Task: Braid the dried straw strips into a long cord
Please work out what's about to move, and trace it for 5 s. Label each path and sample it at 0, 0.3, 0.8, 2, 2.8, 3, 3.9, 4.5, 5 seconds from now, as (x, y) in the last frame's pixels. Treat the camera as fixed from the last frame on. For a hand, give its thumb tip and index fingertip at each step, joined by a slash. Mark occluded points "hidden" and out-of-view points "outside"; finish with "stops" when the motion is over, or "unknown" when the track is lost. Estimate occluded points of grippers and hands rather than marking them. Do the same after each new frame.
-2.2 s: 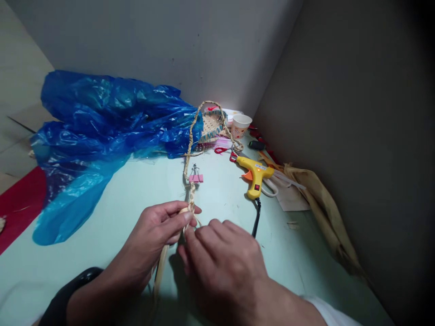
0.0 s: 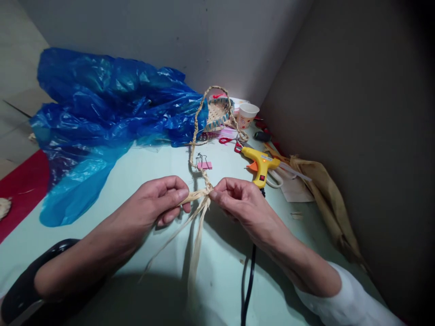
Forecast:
braided straw cord: (205, 177) (204, 178) (203, 180) (204, 176) (201, 180) (199, 180) stops
narrow straw strip: hidden hidden hidden (208, 276) (169, 244) (167, 244) (163, 249) (160, 250) (158, 248)
left hand: (194, 190)/(190, 203) (203, 204)/(205, 201) (204, 200)/(207, 204) (213, 275)/(212, 295) (209, 197)/(202, 193) (206, 201)/(202, 195) (208, 196)/(202, 195) (203, 201)/(200, 199) (202, 197)/(196, 202)
right hand: (210, 192)/(217, 204) (205, 198)/(212, 207) (208, 202)/(212, 208) (208, 190)/(210, 199) (208, 202)/(205, 210) (207, 202)/(205, 202) (209, 203)/(205, 207) (207, 200)/(207, 208) (224, 183)/(221, 189)

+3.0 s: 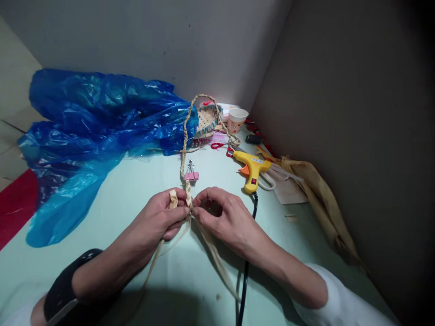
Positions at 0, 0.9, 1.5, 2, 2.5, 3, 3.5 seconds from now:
narrow straw strip: (155, 258) (151, 264) (148, 265) stops
left hand: (195, 210)/(192, 204) (198, 205)/(192, 204) (193, 210)/(190, 208) (192, 206)/(186, 211) (192, 205)/(184, 213) (190, 207)/(188, 214) (194, 205)/(190, 213)
right hand: (197, 211)/(195, 211) (199, 212)/(196, 215) (197, 208)/(198, 217) (213, 190)/(211, 196) (198, 201)/(196, 207) (201, 199)/(203, 212) (201, 204)/(201, 216)

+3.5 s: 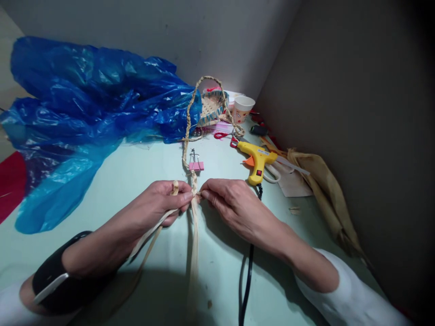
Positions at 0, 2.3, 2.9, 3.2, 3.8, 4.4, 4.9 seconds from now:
braided straw cord: (194, 179) (188, 178) (178, 156) (189, 178) stops
narrow straw strip: (146, 255) (136, 277) (131, 273) hidden (296, 275) (231, 255) (228, 260)
left hand: (198, 195)/(194, 202) (195, 196)/(192, 198) (189, 200)/(184, 203) (196, 196)/(190, 203) (197, 192)/(193, 198) (199, 196)/(192, 203) (197, 197)/(191, 200)
right hand: (206, 194)/(205, 206) outside (175, 164)/(179, 169) unknown

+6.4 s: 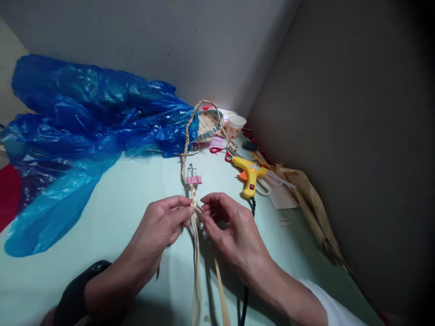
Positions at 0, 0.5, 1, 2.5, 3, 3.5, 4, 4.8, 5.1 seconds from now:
narrow straw strip: (219, 276) (217, 277) (222, 301) (238, 315) (190, 284) (164, 285) (187, 230) (132, 283) hidden
left hand: (198, 207)/(195, 207) (198, 207)/(195, 208) (199, 206)/(192, 213) (200, 205)/(200, 208) (204, 206)/(198, 211) (199, 206)/(190, 202) (192, 209)/(191, 221) (200, 236)/(207, 226) (211, 237)/(216, 238)
right hand: (204, 214)/(200, 207) (204, 218)/(197, 210) (211, 227)/(194, 212) (202, 216)/(200, 225) (198, 211)/(199, 212) (193, 214)/(200, 224) (198, 211)/(202, 227) (198, 213)/(193, 221) (201, 211)/(204, 225)

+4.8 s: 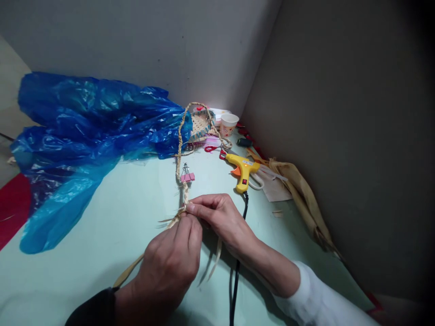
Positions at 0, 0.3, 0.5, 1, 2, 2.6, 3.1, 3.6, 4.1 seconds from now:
left hand: (191, 229)/(199, 220) (200, 228)/(205, 230) (197, 203)/(195, 212) (200, 203)/(199, 209) (189, 210)/(191, 207) (186, 212)/(190, 209) (190, 213)/(188, 237) (188, 221)/(190, 234) (195, 225)/(190, 235)
right hand: (189, 208)/(185, 215) (192, 206)/(195, 218) (193, 204)/(195, 219) (205, 216)/(199, 195) (193, 211)/(190, 209) (189, 208)/(186, 221) (194, 208)/(193, 226) (194, 207)/(185, 216) (194, 207)/(191, 220)

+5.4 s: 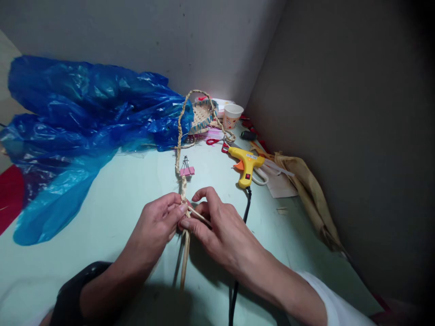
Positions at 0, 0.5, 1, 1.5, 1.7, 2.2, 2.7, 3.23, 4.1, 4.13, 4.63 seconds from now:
wide straw husk strip: (309, 187) (309, 187) (309, 187) (309, 187) (309, 187) (308, 197) (316, 205) (225, 249) (214, 254) stops
left hand: (192, 204)/(187, 217) (189, 202)/(180, 216) (194, 208)/(180, 208) (188, 207)/(177, 215) (192, 211)/(182, 215) (191, 202)/(177, 215) (192, 201)/(175, 219) (188, 211)/(187, 214) (195, 212)/(186, 218) (195, 213)/(187, 218) (194, 211)/(190, 219)
right hand: (191, 217)/(192, 208) (208, 238)/(193, 221) (193, 218)/(189, 215) (189, 231)/(185, 226) (197, 225)/(195, 220) (312, 162)/(301, 161) (321, 155)/(311, 160) (195, 213)/(200, 214) (195, 211)/(198, 215) (195, 211)/(198, 215) (200, 212)/(198, 217)

